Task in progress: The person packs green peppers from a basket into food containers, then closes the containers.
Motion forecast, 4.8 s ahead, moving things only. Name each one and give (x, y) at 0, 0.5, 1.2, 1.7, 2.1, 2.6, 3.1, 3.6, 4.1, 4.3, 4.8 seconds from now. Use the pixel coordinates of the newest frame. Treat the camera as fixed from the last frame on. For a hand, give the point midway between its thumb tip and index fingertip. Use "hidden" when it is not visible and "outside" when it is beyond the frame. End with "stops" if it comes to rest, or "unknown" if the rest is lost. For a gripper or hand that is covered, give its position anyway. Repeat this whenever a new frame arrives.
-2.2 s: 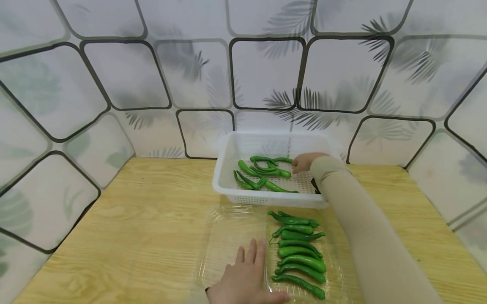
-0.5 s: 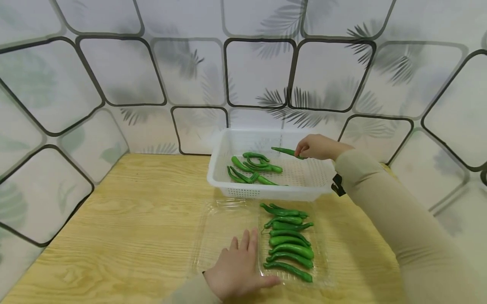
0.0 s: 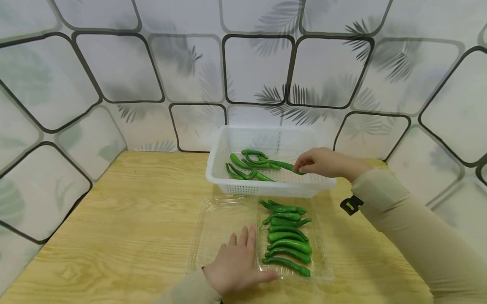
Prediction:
slender green pepper: (283, 165) (290, 250) (284, 258) (289, 259) stops
green pepper: (252, 175) (252, 175) (252, 175) (252, 175) (252, 175) (252, 175) (252, 175) (252, 175) (255, 178) (250, 177) (241, 172)
left hand: (266, 248) (266, 248) (266, 246) (265, 246) (267, 248) (260, 234) (250, 179) (249, 177) (241, 182) (236, 179) (236, 170)
right hand: (296, 172) (306, 246) (304, 270) unknown

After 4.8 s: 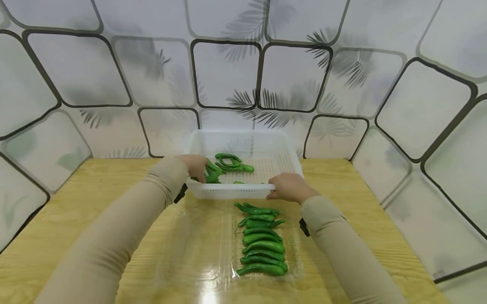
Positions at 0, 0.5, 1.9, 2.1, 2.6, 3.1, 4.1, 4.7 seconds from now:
green pepper: (214, 176) (211, 169) (247, 185) (256, 194) (265, 202) (265, 204) (264, 205) (257, 204)
left hand: (208, 173) (207, 173) (238, 190) (246, 196) (257, 202) (256, 204) (253, 207) (244, 175)

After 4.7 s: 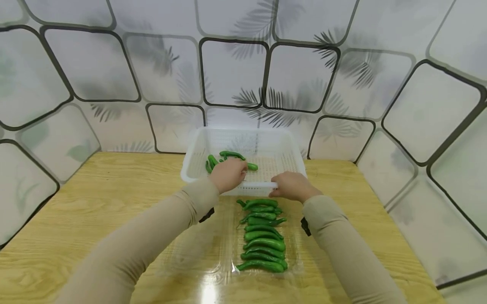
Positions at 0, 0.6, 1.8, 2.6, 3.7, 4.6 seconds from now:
long light green pepper: hidden hidden (261, 181) (256, 167) (253, 188) (264, 210)
left hand: (247, 172) (249, 176) (240, 180) (247, 170) (240, 194) (251, 213)

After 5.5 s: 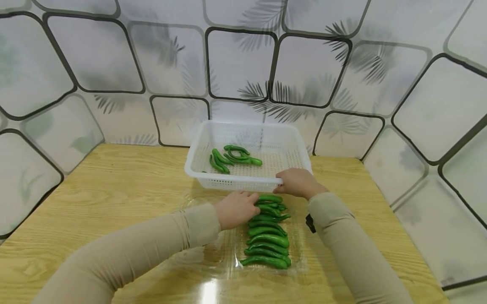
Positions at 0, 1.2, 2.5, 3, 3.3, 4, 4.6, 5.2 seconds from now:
dark green pepper: hidden hidden hidden hidden hidden (229, 172) (228, 162) (232, 159)
left hand: (252, 214) (222, 173) (219, 175) (217, 176) (218, 175) (221, 170) (218, 163) (222, 161)

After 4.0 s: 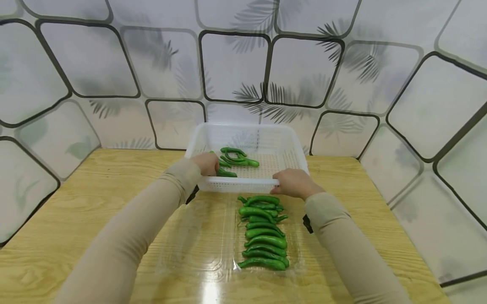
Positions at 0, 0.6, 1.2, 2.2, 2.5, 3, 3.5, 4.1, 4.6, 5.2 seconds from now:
dark green pepper: (226, 174) (224, 164) (228, 161) (259, 204) (264, 211) (264, 218) (265, 219) (259, 221) stops
left hand: (217, 173) (214, 165) (218, 163) (248, 206) (251, 213) (253, 217) (254, 220) (237, 170) (217, 168) (216, 170)

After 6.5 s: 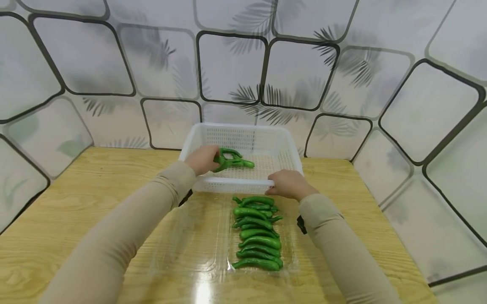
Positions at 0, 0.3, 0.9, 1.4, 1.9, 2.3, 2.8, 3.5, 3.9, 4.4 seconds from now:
curved green pepper: (221, 163) (227, 159) (232, 154) (247, 181) (257, 206) (258, 227) (262, 231) (260, 233) stops
left hand: (220, 162) (224, 157) (232, 146) (247, 173) (259, 198) (262, 217) (264, 225) (265, 222) (250, 176) (231, 141)

